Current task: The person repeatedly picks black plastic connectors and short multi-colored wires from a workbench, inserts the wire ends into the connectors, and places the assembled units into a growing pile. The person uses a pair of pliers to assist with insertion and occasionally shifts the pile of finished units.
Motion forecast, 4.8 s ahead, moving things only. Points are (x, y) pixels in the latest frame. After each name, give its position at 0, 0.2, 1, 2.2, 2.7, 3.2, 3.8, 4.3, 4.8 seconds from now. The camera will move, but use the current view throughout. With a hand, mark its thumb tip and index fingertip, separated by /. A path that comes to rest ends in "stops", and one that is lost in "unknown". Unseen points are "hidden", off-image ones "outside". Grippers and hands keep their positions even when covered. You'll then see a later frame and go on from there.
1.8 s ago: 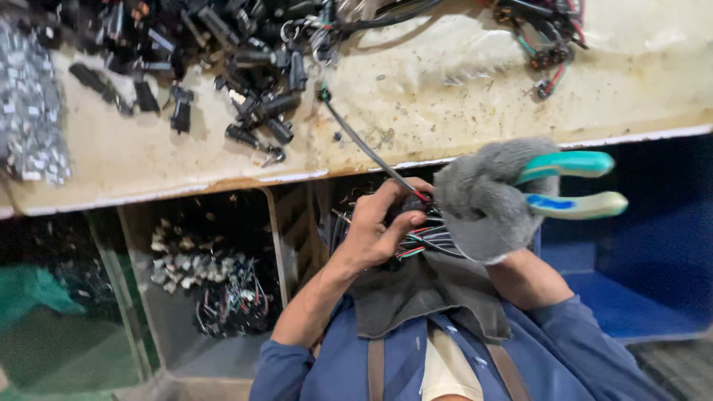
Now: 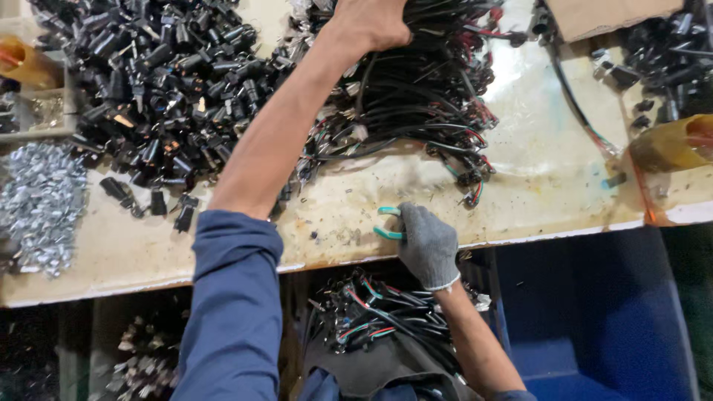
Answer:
teal-handled pliers: (391, 223) (389, 224) (393, 204) (457, 220) (436, 243) (415, 226) (430, 296) (485, 277) (398, 297)
bundle of black cables: hidden (462, 58) (382, 117) (377, 142) stops
black cylindrical connector: hidden hidden hidden (268, 259) (243, 256) (365, 279) (366, 286) stops
black cable with colored wires: hidden hidden hidden (396, 197) (384, 206) (363, 215) (343, 252) (353, 270) (345, 270)
right hand: (398, 221)/(402, 210) (399, 226)/(400, 212) (395, 204)/(388, 185) (468, 211)/(473, 195) (438, 235)/(438, 218) (420, 232)/(417, 207) (394, 298)/(394, 287) (418, 264)/(425, 263) (392, 283)/(391, 267)

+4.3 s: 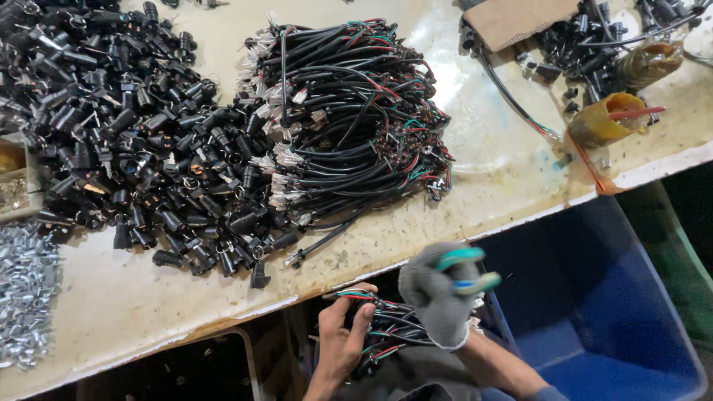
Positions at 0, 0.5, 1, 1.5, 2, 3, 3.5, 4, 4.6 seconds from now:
teal-handled pliers: (465, 272) (389, 307) (444, 276) (423, 228) (395, 235) (454, 227) (440, 230) (425, 242) (412, 284)
black cylindrical connector: (356, 306) (356, 307) (350, 303) (376, 314) hidden hidden hidden hidden hidden
black cable with colored wires: (343, 293) (335, 294) (340, 289) (327, 301) hidden hidden hidden hidden hidden
black cylindrical connector: hidden hidden hidden hidden hidden (263, 284) (310, 297) (334, 277) (374, 298)
black cable with colored wires: hidden hidden hidden hidden hidden (388, 216) (385, 232) (378, 238) (339, 259)
left hand: (373, 305)/(371, 290) (375, 301)/(371, 287) (364, 302)/(365, 289) (391, 319)/(373, 282) (288, 282)/(262, 253) (285, 262)/(275, 262) (312, 282)/(322, 286) (345, 275)/(340, 263) (384, 300)/(382, 288)
right hand: (402, 272)/(408, 270) (381, 295)/(376, 280) (392, 283)/(396, 274) (393, 245)/(392, 228) (409, 229)/(404, 217) (443, 220)/(444, 206) (446, 234)/(449, 221) (438, 237)/(434, 219) (385, 292)/(388, 282)

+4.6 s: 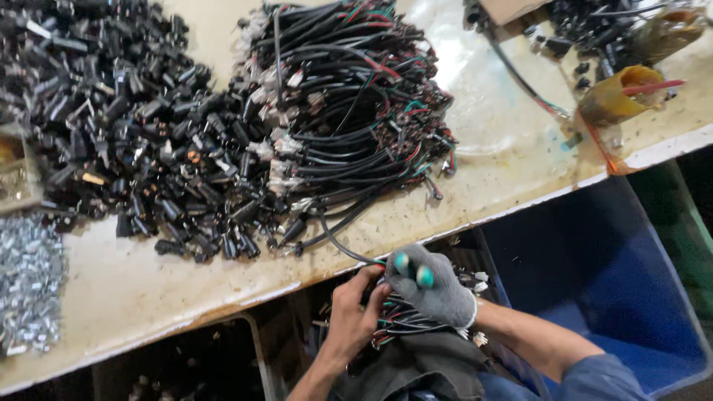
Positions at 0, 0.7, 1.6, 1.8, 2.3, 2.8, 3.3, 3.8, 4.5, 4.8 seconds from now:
teal-handled pliers: (413, 270) (414, 201) (410, 218) (445, 208) (408, 236) (451, 217) (456, 249) (368, 184) (389, 220) (393, 260)
black cylindrical connector: (375, 283) (358, 297) hidden hidden hidden hidden hidden hidden hidden hidden
black cylindrical connector: hidden hidden hidden (276, 241) (308, 293) (369, 280) (369, 285) (365, 306) hidden hidden
black cable with colored wires: hidden hidden hidden hidden (363, 207) (382, 199) (339, 234) (339, 243) hidden hidden
left hand: (386, 285)/(383, 274) (374, 292)/(346, 245) (299, 235)/(284, 218) (293, 238)/(280, 223) (310, 288)/(317, 282) (371, 281)/(380, 271) (380, 287)/(379, 270) (394, 315)/(385, 263) (253, 221)/(255, 197) (239, 243)/(204, 237)
right hand: (386, 278)/(389, 268) (389, 229)/(394, 227) (419, 208)/(405, 191) (444, 191)/(438, 175) (413, 227)/(416, 220) (420, 232)/(419, 206) (394, 268)/(398, 266) (346, 197)/(350, 189) (407, 214)/(394, 206) (406, 249)/(401, 242)

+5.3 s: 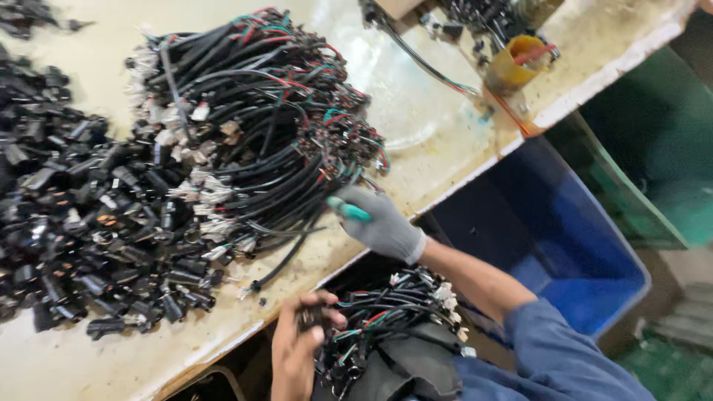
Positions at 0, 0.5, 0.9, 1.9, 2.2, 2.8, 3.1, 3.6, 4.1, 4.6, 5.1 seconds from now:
teal-handled pliers: (350, 211) (319, 361) (338, 336) (324, 211) (241, 191) (137, 64) (286, 268) (370, 199) (325, 235) (348, 299) (400, 252)
black cylindrical connector: (313, 317) (288, 320) (307, 326) (288, 313) hidden hidden hidden hidden hidden hidden hidden
black cable with colored wires: (284, 232) (258, 270) (271, 275) (247, 274) (326, 264) hidden hidden hidden hidden hidden hidden
gray-black cable with colored wires: (173, 84) (173, 84) (173, 84) (173, 84) (173, 84) (134, 79) (255, 267) (279, 238) (280, 244) (257, 324) (270, 332)
black cylindrical connector: hidden hidden hidden hidden hidden hidden hidden (146, 326) (298, 299) (318, 319) (323, 333)
left hand: (320, 329)/(314, 296) (310, 322)/(302, 292) (322, 322)/(315, 295) (283, 323)/(285, 290) (371, 337)/(359, 281) (194, 306)/(144, 287) (164, 266)/(117, 258) (156, 322)/(125, 337) (303, 313)/(305, 283) (328, 311)/(322, 293) (339, 327)/(329, 307)
right hand: (341, 217)/(340, 211) (325, 342)/(314, 335) (332, 328)/(322, 313) (306, 257)/(311, 255) (230, 219)/(230, 216) (117, 49)/(90, 37) (274, 247)/(267, 227) (364, 200)/(354, 187) (338, 227)/(332, 217) (329, 309)/(321, 303) (366, 284)/(371, 284)

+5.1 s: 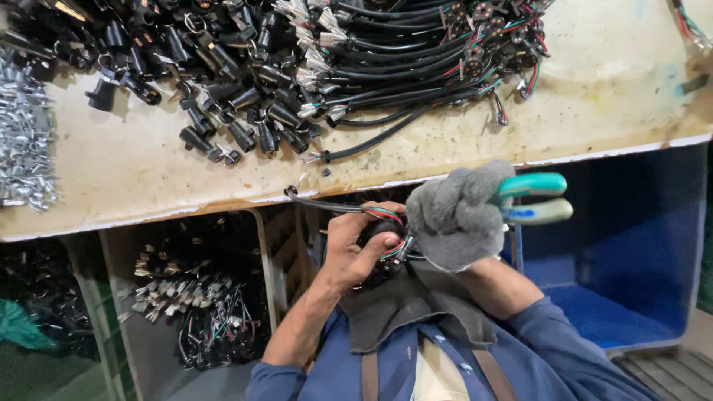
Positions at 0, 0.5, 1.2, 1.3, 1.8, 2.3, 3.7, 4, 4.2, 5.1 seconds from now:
teal-handled pliers: (529, 198) (441, 89) (444, 161) (441, 154) (432, 244) (536, 192) (478, 149) (487, 148) (509, 147) (504, 165)
black cylindrical connector: hidden hidden (272, 182) (341, 196) (388, 216) (388, 226) hidden hidden hidden hidden
black cable with colored wires: hidden hidden (422, 120) (421, 121) (338, 176) (354, 166) hidden hidden hidden hidden
black cylindrical connector: hidden hidden hidden hidden hidden hidden (282, 134) (338, 135) (375, 136) (399, 211)
black cable with colored wires: hidden hidden hidden hidden hidden hidden (399, 147) (399, 154) (433, 141) (410, 146)
left hand: (398, 235)/(398, 212) (367, 249)/(355, 215) (288, 187)/(277, 163) (355, 201)/(354, 174) (402, 218)/(406, 191) (405, 234)/(405, 200) (279, 136)/(265, 122) (417, 181)/(423, 147) (397, 149)/(393, 130) (397, 212)/(412, 198)
right hand: (469, 212)/(468, 214) (461, 71)/(457, 68) (449, 164)/(456, 154) (449, 157)/(460, 145) (407, 219)/(404, 214) (458, 196)/(459, 212) (464, 145)/(484, 126) (465, 153)/(483, 131) (488, 146)/(501, 130) (461, 177)/(472, 172)

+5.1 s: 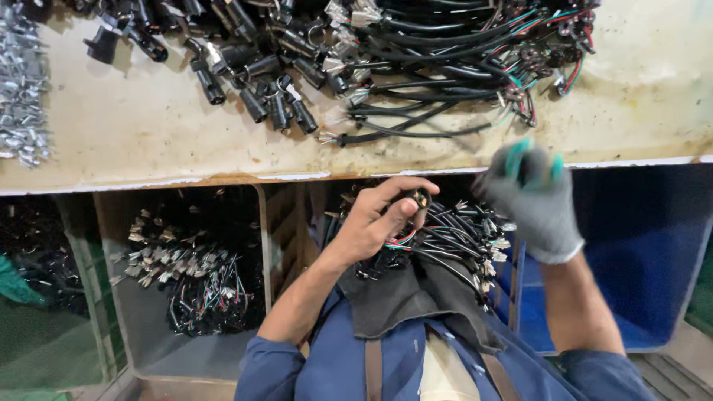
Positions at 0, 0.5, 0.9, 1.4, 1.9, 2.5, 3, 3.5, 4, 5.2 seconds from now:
teal-handled pliers: (533, 165) (600, 210) (569, 158) (533, 121) (569, 133) (560, 174) (537, 146) (466, 144) (519, 113) (560, 206)
black cylindrical connector: (416, 202) (424, 211) (417, 228) hidden hidden hidden hidden hidden hidden hidden
black cable with colored wires: (435, 134) (422, 142) (411, 157) (462, 277) hidden hidden hidden hidden hidden hidden
black cable with colored wires: hidden hidden hidden (444, 68) (442, 41) (428, 67) (427, 77) (401, 111) (415, 106) (382, 176)
black cylindrical connector: hidden hidden hidden hidden hidden hidden hidden hidden (303, 120) (422, 211)
left hand: (414, 203)/(430, 189) (430, 213)/(438, 195) (417, 225)/(423, 201) (384, 252)/(391, 222) (492, 128)/(524, 80) (478, 123)/(484, 110) (485, 141)/(502, 122) (329, 80)/(352, 47) (283, 123)/(308, 90) (426, 230)/(435, 185)
right hand: (483, 172)/(496, 168) (525, 197)/(507, 213) (512, 167)/(515, 170) (531, 112)/(542, 90) (518, 131)/(521, 125) (502, 144)/(526, 130) (507, 152)/(511, 132) (479, 146)/(486, 136) (476, 135)/(482, 116) (485, 179)/(494, 176)

